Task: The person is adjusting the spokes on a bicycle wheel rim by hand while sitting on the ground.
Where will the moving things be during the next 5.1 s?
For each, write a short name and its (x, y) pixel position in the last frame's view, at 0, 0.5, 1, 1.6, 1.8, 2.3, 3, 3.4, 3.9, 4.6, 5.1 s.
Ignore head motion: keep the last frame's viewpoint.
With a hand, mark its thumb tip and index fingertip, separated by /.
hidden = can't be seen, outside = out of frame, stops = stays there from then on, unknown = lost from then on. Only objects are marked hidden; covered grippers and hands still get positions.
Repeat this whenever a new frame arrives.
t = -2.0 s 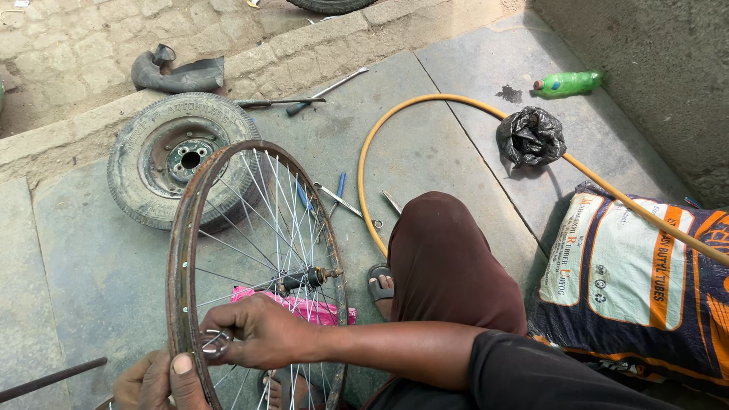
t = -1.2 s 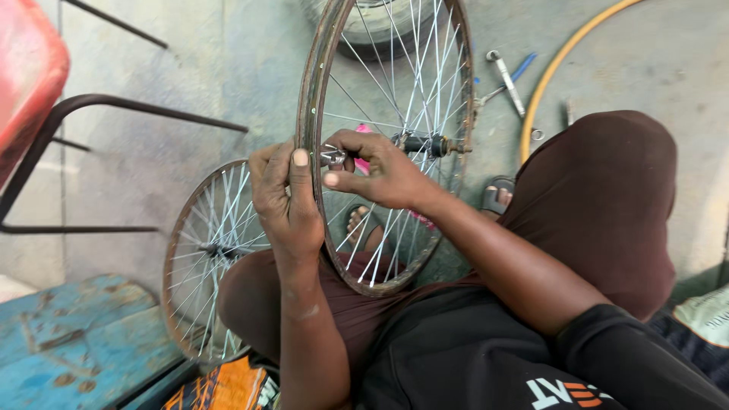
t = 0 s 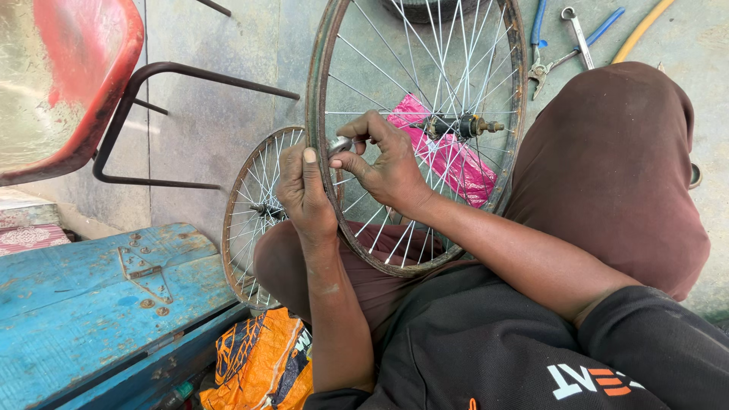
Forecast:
rusty spoked bicycle wheel: (419, 123) (420, 115) (416, 117) (415, 118) (415, 118) (412, 119) (410, 116) (410, 114) (410, 115) (411, 120) (391, 118)
round metal spoke wrench: (339, 146) (358, 169) (356, 164) (349, 169) (347, 172) (345, 170) (342, 170) (344, 164) (341, 169) (348, 170) (340, 175)
left hand: (307, 151)/(324, 146) (316, 167)/(308, 138) (319, 171)/(308, 141) (325, 176)/(310, 138) (324, 178)/(308, 139) (320, 179)/(308, 136) (321, 180)/(307, 136) (323, 179)/(307, 136) (322, 177)/(307, 134) (326, 181)/(314, 139) (315, 181)/(303, 143)
right hand: (329, 163)/(340, 133) (367, 165)/(360, 151) (360, 156)/(351, 156) (344, 185)/(344, 162) (349, 189)/(349, 163) (341, 182)/(345, 166) (344, 171)/(358, 162) (338, 183)/(342, 150) (337, 170)/(336, 175) (352, 163)/(350, 161) (343, 184)/(347, 166)

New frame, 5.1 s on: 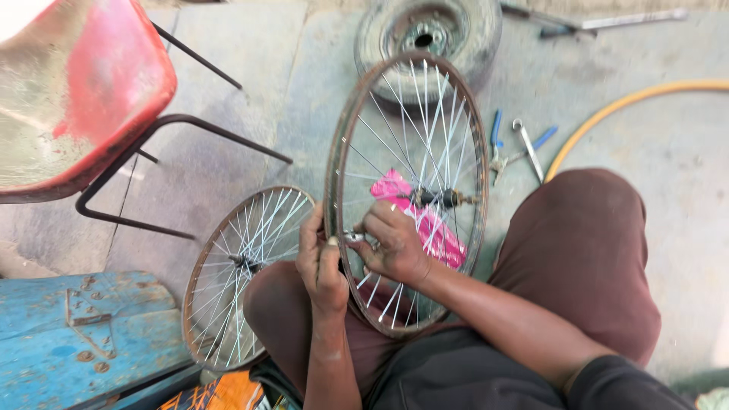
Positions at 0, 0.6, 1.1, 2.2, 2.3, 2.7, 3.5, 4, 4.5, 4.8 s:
rusty spoked bicycle wheel: (410, 195) (402, 203) (398, 208) (419, 197) (419, 199) (421, 196) (425, 188) stops
round metal spoke wrench: (354, 237) (352, 230) (355, 233) (364, 233) (362, 234) (374, 253) (363, 246) (369, 250) stops
left hand: (331, 240)/(327, 203) (330, 238)/(324, 201) (331, 239)/(325, 202) (341, 240)/(335, 202) (339, 240)/(333, 202) (337, 236)/(332, 198) (341, 231)/(333, 195) (344, 231)/(336, 195) (350, 228)/(342, 191) (348, 225)/(341, 191)
right hand: (354, 245)/(363, 230) (350, 236)/(353, 244) (352, 240)/(359, 226) (358, 254)/(368, 218) (363, 252)/(368, 215) (378, 272)/(370, 231) (370, 240)/(366, 242) (377, 252)/(361, 239) (383, 263)/(372, 244) (375, 266)/(375, 230)

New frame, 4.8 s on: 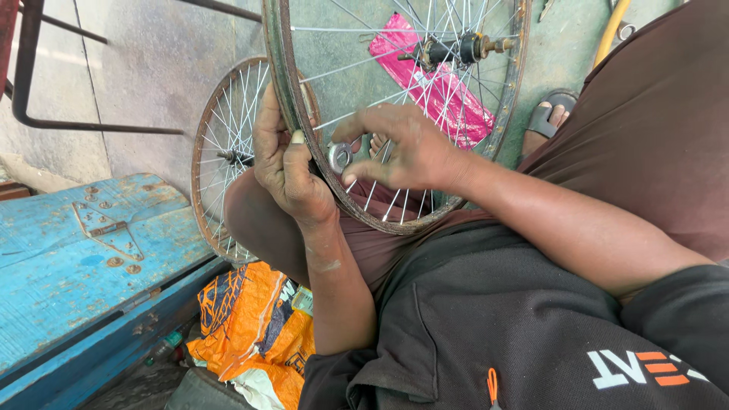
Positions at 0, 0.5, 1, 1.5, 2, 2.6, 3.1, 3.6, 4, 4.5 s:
rusty spoked bicycle wheel: (408, 55) (411, 61) (412, 80) (400, 78) (399, 77) (403, 77) (399, 70) (399, 68) (399, 66) (392, 68)
round metal spoke wrench: (339, 157) (378, 169) (335, 177) (323, 174) (328, 177) (331, 173) (327, 171) (318, 173) (335, 155) (360, 130)
left hand: (300, 135)/(278, 86) (335, 201)/(318, 164) (302, 178)/(281, 140) (291, 187)/(273, 148) (296, 184)/(278, 147) (298, 184)/(281, 146) (296, 184)/(280, 146) (296, 180)/(276, 140) (297, 178)/(279, 139) (294, 177)/(271, 140)
right hand: (348, 183)/(340, 135) (393, 187)/(363, 152) (343, 188)/(323, 162) (323, 169)/(331, 168) (331, 201)/(309, 164) (342, 182)/(342, 165) (333, 188)/(335, 165) (325, 176)/(319, 163) (329, 171)/(322, 155) (357, 168)/(369, 136)

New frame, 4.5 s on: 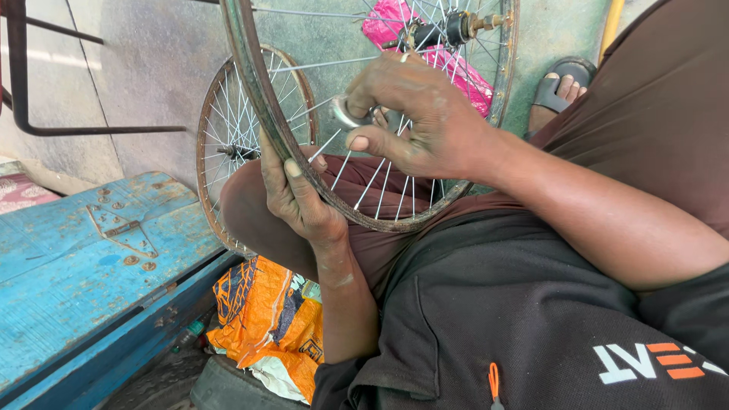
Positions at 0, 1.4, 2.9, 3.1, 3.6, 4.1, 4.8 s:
rusty spoked bicycle wheel: (382, 43) (386, 44) (404, 32) (395, 55) (393, 56) (381, 52) (391, 68)
round metal spoke wrench: (347, 112) (338, 173) hidden (317, 115) (308, 122) (310, 122) (337, 143)
left hand: (286, 165)/(261, 128) (290, 162)/(270, 124) (337, 194)/(323, 158) (293, 163)/(286, 123) (282, 159)/(276, 117) (275, 168)/(271, 124) (311, 192)/(303, 151)
right hand: (346, 153)/(358, 117) (351, 190)/(327, 161) (346, 169)/(337, 155) (334, 104)/(314, 115) (310, 156)/(321, 130) (299, 150)/(342, 118) (346, 152)/(342, 119)

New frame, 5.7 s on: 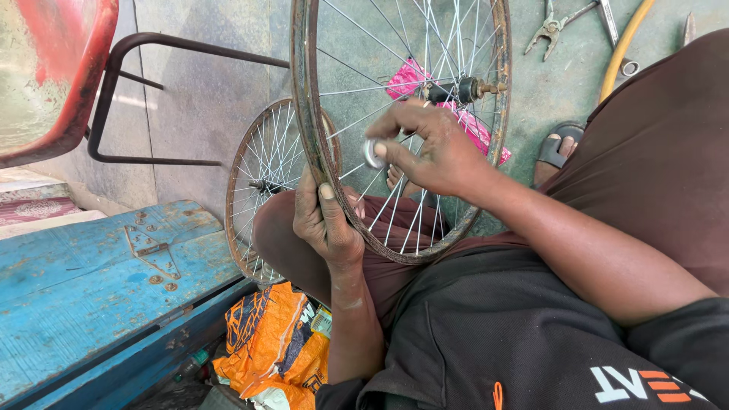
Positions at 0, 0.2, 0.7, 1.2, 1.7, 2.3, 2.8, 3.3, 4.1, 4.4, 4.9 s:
rusty spoked bicycle wheel: (410, 93) (407, 95) (399, 92) (409, 85) (413, 80) (406, 81) (406, 85) (417, 90) (421, 115) stops
round metal spoke wrench: (375, 154) (370, 160) (342, 169) (346, 170) (362, 167) (357, 158) (358, 165) (401, 128) (365, 167) (361, 174) (360, 176)
left hand: (324, 186)/(317, 154) (322, 187)/(315, 153) (318, 187)/(314, 154) (324, 184)/(315, 153) (332, 177)/(323, 145) (327, 177)/(322, 147) (332, 175)/(326, 143) (349, 210)/(338, 175) (335, 212)/(332, 166) (339, 207)/(331, 167) (337, 203)/(327, 162)
right hand: (374, 150)/(367, 134) (379, 154)/(366, 143) (344, 148)/(347, 166) (348, 166)/(349, 175) (363, 180)/(361, 154) (354, 174)/(354, 158) (364, 180)/(364, 162) (400, 148)/(402, 127) (371, 152)/(349, 155) (369, 173)/(353, 160) (360, 197)/(369, 173)

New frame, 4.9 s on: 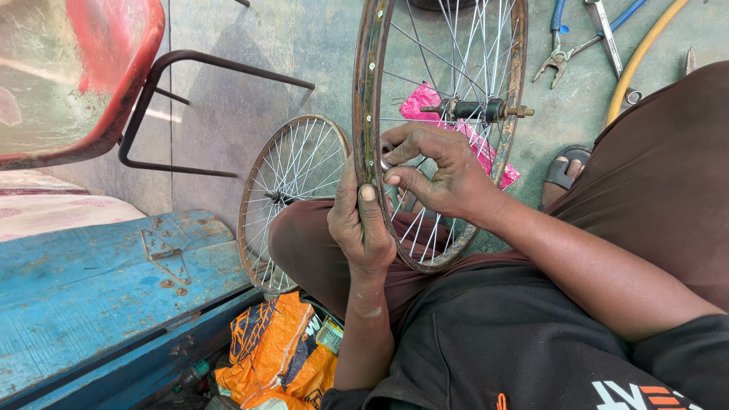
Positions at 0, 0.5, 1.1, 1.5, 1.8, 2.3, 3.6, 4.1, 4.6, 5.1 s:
rusty spoked bicycle wheel: (442, 109) (432, 106) (431, 105) (424, 108) (431, 102) (434, 113) (436, 97) (426, 90) stops
round metal spoke wrench: (386, 163) (399, 162) (386, 180) (381, 182) (396, 171) (396, 172) (378, 158) (411, 144) (376, 188) (382, 185)
left hand: (365, 186)/(357, 150) (355, 178)/(344, 145) (359, 183)/(349, 151) (357, 184)/(345, 152) (375, 209)/(362, 177) (364, 174)/(357, 142) (355, 176)/(351, 145) (355, 192)/(336, 157) stops
right hand: (386, 182)/(395, 161) (399, 189)/(397, 156) (384, 170)/(388, 180) (386, 205)/(391, 172) (385, 188)/(394, 153) (393, 186)/(389, 140) (380, 183)/(395, 159) (397, 171)/(398, 123) (382, 190)/(375, 182) (381, 192)/(380, 169)

